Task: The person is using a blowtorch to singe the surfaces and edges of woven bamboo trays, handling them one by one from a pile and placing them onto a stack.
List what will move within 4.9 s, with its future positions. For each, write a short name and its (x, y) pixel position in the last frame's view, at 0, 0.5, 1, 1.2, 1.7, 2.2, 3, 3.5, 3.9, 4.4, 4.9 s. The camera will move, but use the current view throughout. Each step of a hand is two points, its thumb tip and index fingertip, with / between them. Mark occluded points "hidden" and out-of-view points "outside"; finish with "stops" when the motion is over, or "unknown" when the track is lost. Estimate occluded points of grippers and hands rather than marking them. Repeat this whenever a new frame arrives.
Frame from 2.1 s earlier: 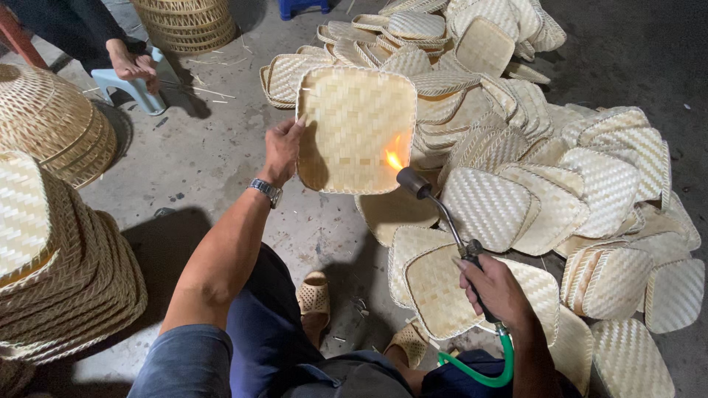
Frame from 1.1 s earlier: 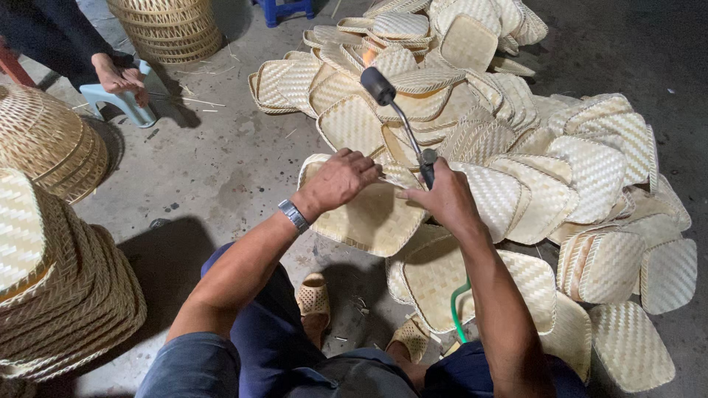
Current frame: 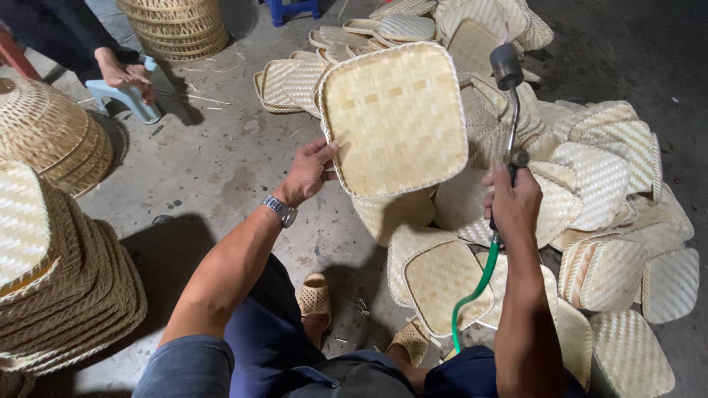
blowtorch with green hose: (510, 146) (412, 186) (433, 189) (447, 179) (462, 177) (466, 178) (442, 190) (441, 215) (448, 179) (471, 171) (436, 179)
square woven bamboo tray: (394, 121) (364, 90) (327, 68) (332, 69) (337, 82) (347, 102) (357, 110) (356, 113) (367, 152) (383, 194) (374, 192)
left hand: (335, 144)/(346, 139) (321, 128)/(329, 125) (292, 112)/(300, 104) (293, 112)/(302, 106) (292, 112)/(301, 113) (295, 113)/(301, 105) (302, 118)/(308, 112) (298, 117)/(304, 108) (321, 130)/(321, 124) (343, 151)/(349, 145) (410, 180)/(393, 173)
right hand: (493, 163)/(489, 179) (416, 206)/(424, 223) (435, 212)/(443, 229) (444, 205)/(450, 221) (461, 203)/(469, 220) (464, 200)/(472, 220) (445, 211)/(456, 231) (448, 238)/(457, 256) (451, 203)/(454, 221) (448, 208)/(461, 204) (408, 216)/(426, 212)

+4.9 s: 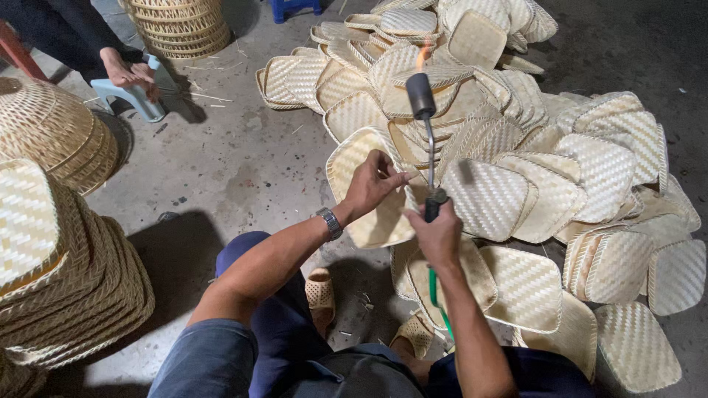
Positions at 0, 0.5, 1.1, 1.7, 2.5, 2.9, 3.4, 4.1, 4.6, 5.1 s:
blowtorch with green hose: (431, 174) (438, 200) (421, 203) (445, 190) (445, 209) (407, 181) (385, 203) (426, 194) (462, 207) (485, 196)
square woven bamboo tray: (371, 188) (351, 164) (346, 152) (344, 133) (336, 106) (352, 115) (295, 77) (293, 75) (308, 87) (332, 116)
left hand: (406, 175)/(389, 169) (339, 145)/(342, 156) (320, 134)/(323, 141) (285, 114)/(298, 115) (265, 100)/(281, 97) (297, 106)/(310, 102) (252, 97)/(265, 80) (237, 101)/(251, 85) (243, 99)/(258, 83) (261, 102)/(278, 94)
right hand: (404, 211)/(423, 206) (441, 224)/(438, 236) (427, 227)/(425, 244) (450, 219)/(446, 232) (449, 233)/(446, 250) (412, 203)/(416, 225) (393, 225)/(401, 248) (432, 219)/(435, 241) (471, 233)/(468, 253) (492, 218)/(489, 240)

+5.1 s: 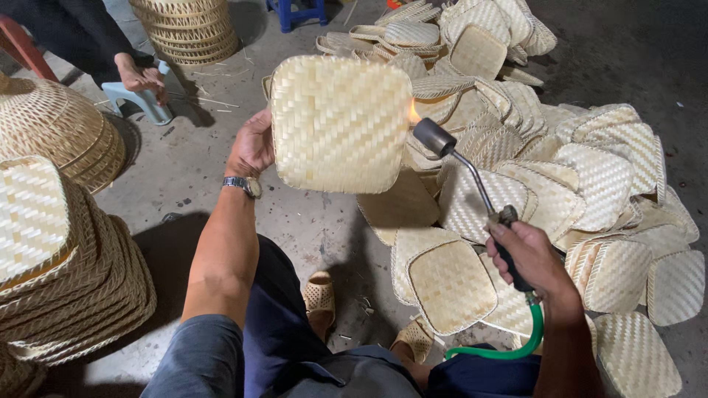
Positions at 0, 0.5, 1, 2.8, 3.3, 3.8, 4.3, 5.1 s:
blowtorch with green hose: (488, 203) (419, 198) (455, 195) (433, 183) (442, 185) (499, 207) (548, 208) (534, 214)
square woven bamboo tray: (340, 124) (355, 125) (356, 127) outside outside (30, 219) stops
square woven bamboo tray: (454, 287) (454, 287) (454, 287) (454, 287) (454, 287) (454, 287) (452, 282) (445, 211)
left hand: (270, 110)/(286, 102) (298, 111)/(313, 106) (300, 110)/(317, 104) (62, 205)/(58, 203) (63, 215)/(64, 215) (339, 204)/(333, 188) (415, 275)/(402, 277) (400, 220)/(399, 222)
right hand: (495, 225)/(492, 247) (428, 220)/(434, 238) (462, 217)/(461, 238) (416, 204)/(419, 217) (411, 201)/(414, 213) (499, 229)/(496, 242) (542, 230)/(534, 248) (529, 236)/(523, 251)

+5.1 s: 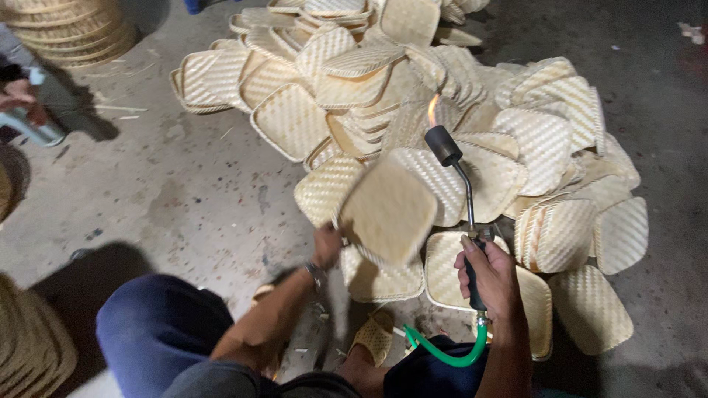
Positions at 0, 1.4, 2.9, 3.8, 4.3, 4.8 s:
blowtorch with green hose: (470, 216) (384, 197) (370, 171) (342, 195) (350, 244) (344, 245)
square woven bamboo tray: (387, 212) (214, 127) (233, 174) (252, 155) (222, 129) (232, 136)
left hand: (347, 222)/(347, 223) (191, 141)/(202, 139) (220, 152)/(207, 155) (222, 144)/(230, 143) (203, 138)/(212, 136) (206, 138)/(215, 135)
right hand: (466, 241)/(462, 256) (383, 223)/(396, 243) (365, 196)/(379, 215) (348, 218)/(360, 238) (360, 265)/(367, 285) (354, 268)/(362, 286)

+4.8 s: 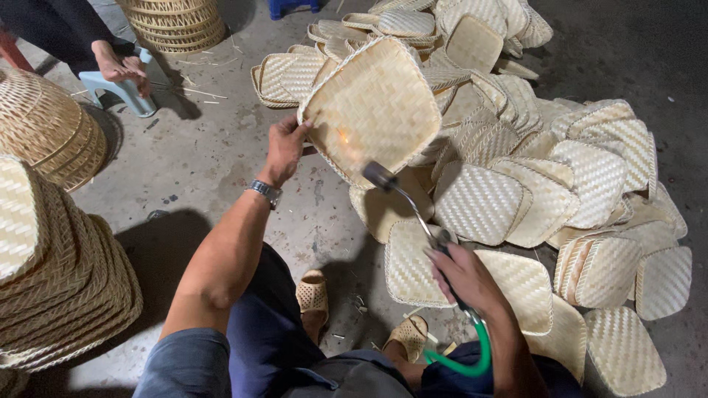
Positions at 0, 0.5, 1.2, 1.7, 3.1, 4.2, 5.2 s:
blowtorch with green hose: (426, 230) (471, 184) (452, 133) (509, 153) (471, 197) (476, 212) (462, 185)
square woven bamboo tray: (371, 113) (370, 162) (395, 206) (413, 179) (373, 111) (351, 121) (353, 142)
left hand: (310, 121)/(316, 120) (323, 130)/(325, 132) (405, 176)/(401, 143) (365, 220)/(367, 214) (322, 139)/(320, 131) (294, 106)/(301, 102) (311, 115)/(315, 108)
right hand: (434, 251)/(438, 270) (475, 207)/(476, 227) (441, 179)/(462, 173) (487, 174)/(496, 183) (473, 215)/(475, 236) (479, 236)/(481, 259) (463, 208)/(461, 225)

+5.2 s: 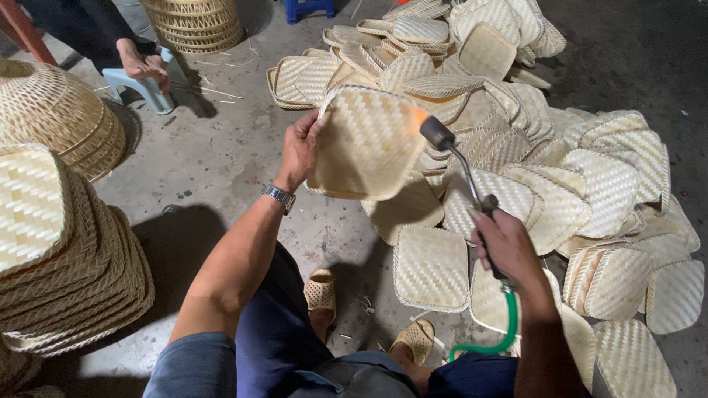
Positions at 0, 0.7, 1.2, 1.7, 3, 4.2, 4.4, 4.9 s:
blowtorch with green hose: (472, 189) (454, 193) (438, 193) (514, 174) (448, 199) (426, 184) (438, 177) (443, 175)
square woven bamboo tray: (365, 144) (364, 163) (383, 148) (398, 121) (366, 182) (345, 140) (342, 135) (343, 133)
left hand: (325, 117)/(329, 110) (339, 132)/(342, 122) (332, 125)/(340, 120) (326, 129)/(327, 113) (373, 163)/(366, 161) (315, 119)/(320, 120) (310, 117)/(315, 116) (303, 114)/(309, 114)
right hand: (473, 211)/(471, 229) (468, 214)/(472, 239) (450, 217)/(453, 237) (486, 187)/(487, 196) (439, 224)/(437, 229) (434, 203)/(430, 221) (442, 198)/(438, 216) (445, 196)/(443, 219)

